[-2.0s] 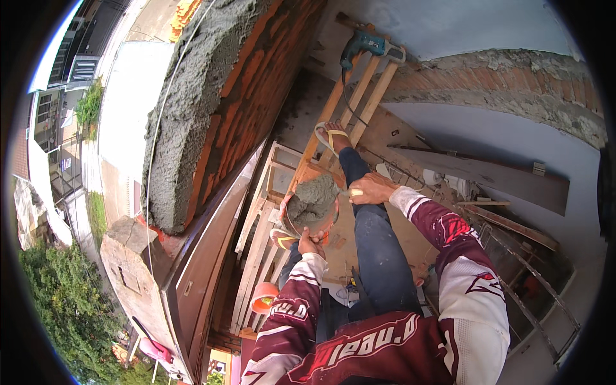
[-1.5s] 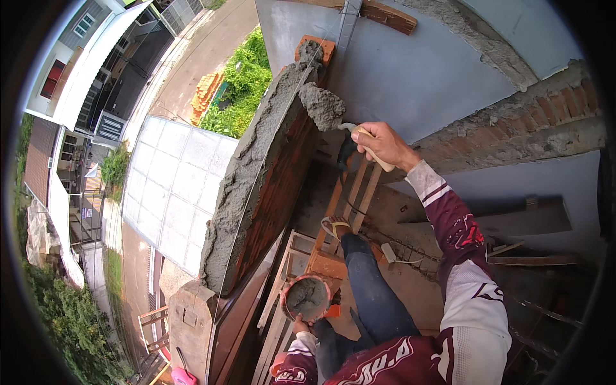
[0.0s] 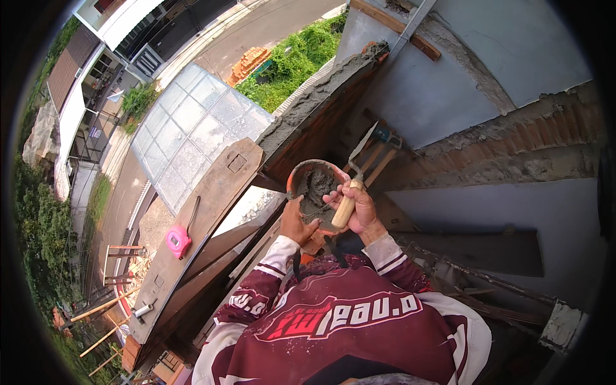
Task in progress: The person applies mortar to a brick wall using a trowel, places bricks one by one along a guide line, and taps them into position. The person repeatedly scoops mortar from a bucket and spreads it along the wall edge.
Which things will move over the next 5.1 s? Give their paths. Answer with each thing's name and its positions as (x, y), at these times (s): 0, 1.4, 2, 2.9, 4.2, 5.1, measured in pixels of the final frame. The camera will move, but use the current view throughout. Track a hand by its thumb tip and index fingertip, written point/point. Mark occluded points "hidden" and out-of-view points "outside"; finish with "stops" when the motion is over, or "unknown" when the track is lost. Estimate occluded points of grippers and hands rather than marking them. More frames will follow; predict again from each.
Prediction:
wooden-handled trowel: (355, 173) (338, 190) (339, 212) (362, 152) (389, 55) (379, 67)
orange mortar bucket: (318, 193) (314, 190) (318, 192) (309, 211) (283, 241) (286, 240)
left hand: (319, 221)/(304, 197) (292, 187)/(288, 181) (298, 193)/(292, 189) (297, 223)/(292, 228) (276, 261)/(283, 264) (280, 257)/(284, 260)
right hand: (344, 192)/(340, 171) (347, 203)/(352, 201) (349, 225)/(353, 220) (367, 164)/(371, 169) (391, 54)/(395, 63) (385, 70)/(388, 73)

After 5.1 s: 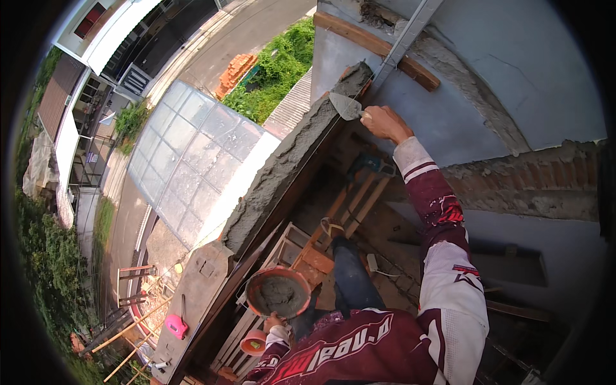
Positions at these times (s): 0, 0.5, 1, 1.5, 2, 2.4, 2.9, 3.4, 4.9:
wooden-handled trowel: (358, 113) (354, 227) (329, 259) (343, 233) (363, 129) (365, 115) (369, 89) (361, 93) (317, 277)
orange mortar bucket: (278, 294) (290, 283) (309, 251) (314, 239) (311, 250) (298, 278) (282, 286) (289, 283) (285, 290)
left hand: (274, 311)/(279, 313) (285, 295)/(280, 303) (297, 269)/(290, 274) (302, 251)/(294, 256) (299, 266)/(293, 271) (290, 294)/(286, 296) (278, 304)/(272, 309) (282, 299)/(279, 303) (282, 306)/(282, 310)
right hand: (365, 118)/(370, 119) (364, 234)/(364, 226) (336, 266)/(337, 262) (358, 245)/(356, 237) (368, 131)/(365, 138) (368, 120)/(371, 127) (378, 99)/(378, 99) (361, 85)/(364, 93) (311, 293)/(313, 287)

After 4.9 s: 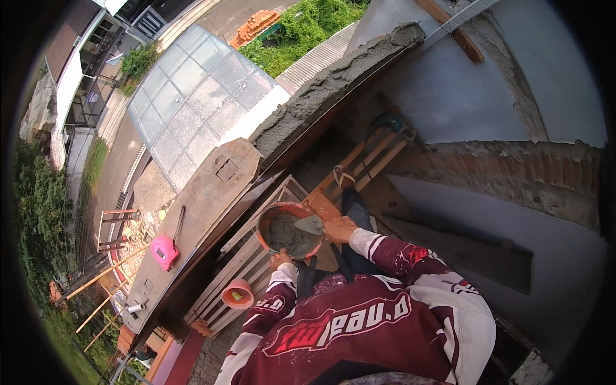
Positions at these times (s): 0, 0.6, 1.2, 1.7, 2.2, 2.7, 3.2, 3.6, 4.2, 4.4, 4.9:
wooden-handled trowel: (318, 227) (311, 245) (349, 189) (409, 60) (402, 123) (297, 253) (253, 259) stops
orange mortar bucket: (290, 231) (285, 239) (287, 233) (270, 246) (280, 241) (267, 255) (240, 273) (250, 269) (255, 269) stops
red half brick: hidden hidden hidden hidden (306, 214) (306, 214) (306, 214) (306, 214) (300, 213) (295, 230) (306, 229)
left hand: (284, 249)/(282, 254) (282, 256)/(278, 263) (279, 250)/(277, 254) (267, 262)/(264, 266) (278, 260)/(281, 266) (276, 270)/(278, 274) (256, 273)/(261, 271) (264, 269)/(268, 266) (283, 266)/(283, 267) (282, 253)/(281, 255) (293, 242)/(287, 236)
right hand: (326, 233)/(328, 226) (315, 254)/(313, 248) (362, 205)/(362, 193) (424, 62)/(417, 64) (409, 126)/(398, 130) (290, 264)/(294, 260) (329, 220)/(331, 212) (305, 225)/(302, 216) (299, 230)/(282, 216) (299, 240)/(277, 226) (299, 248)/(291, 213)

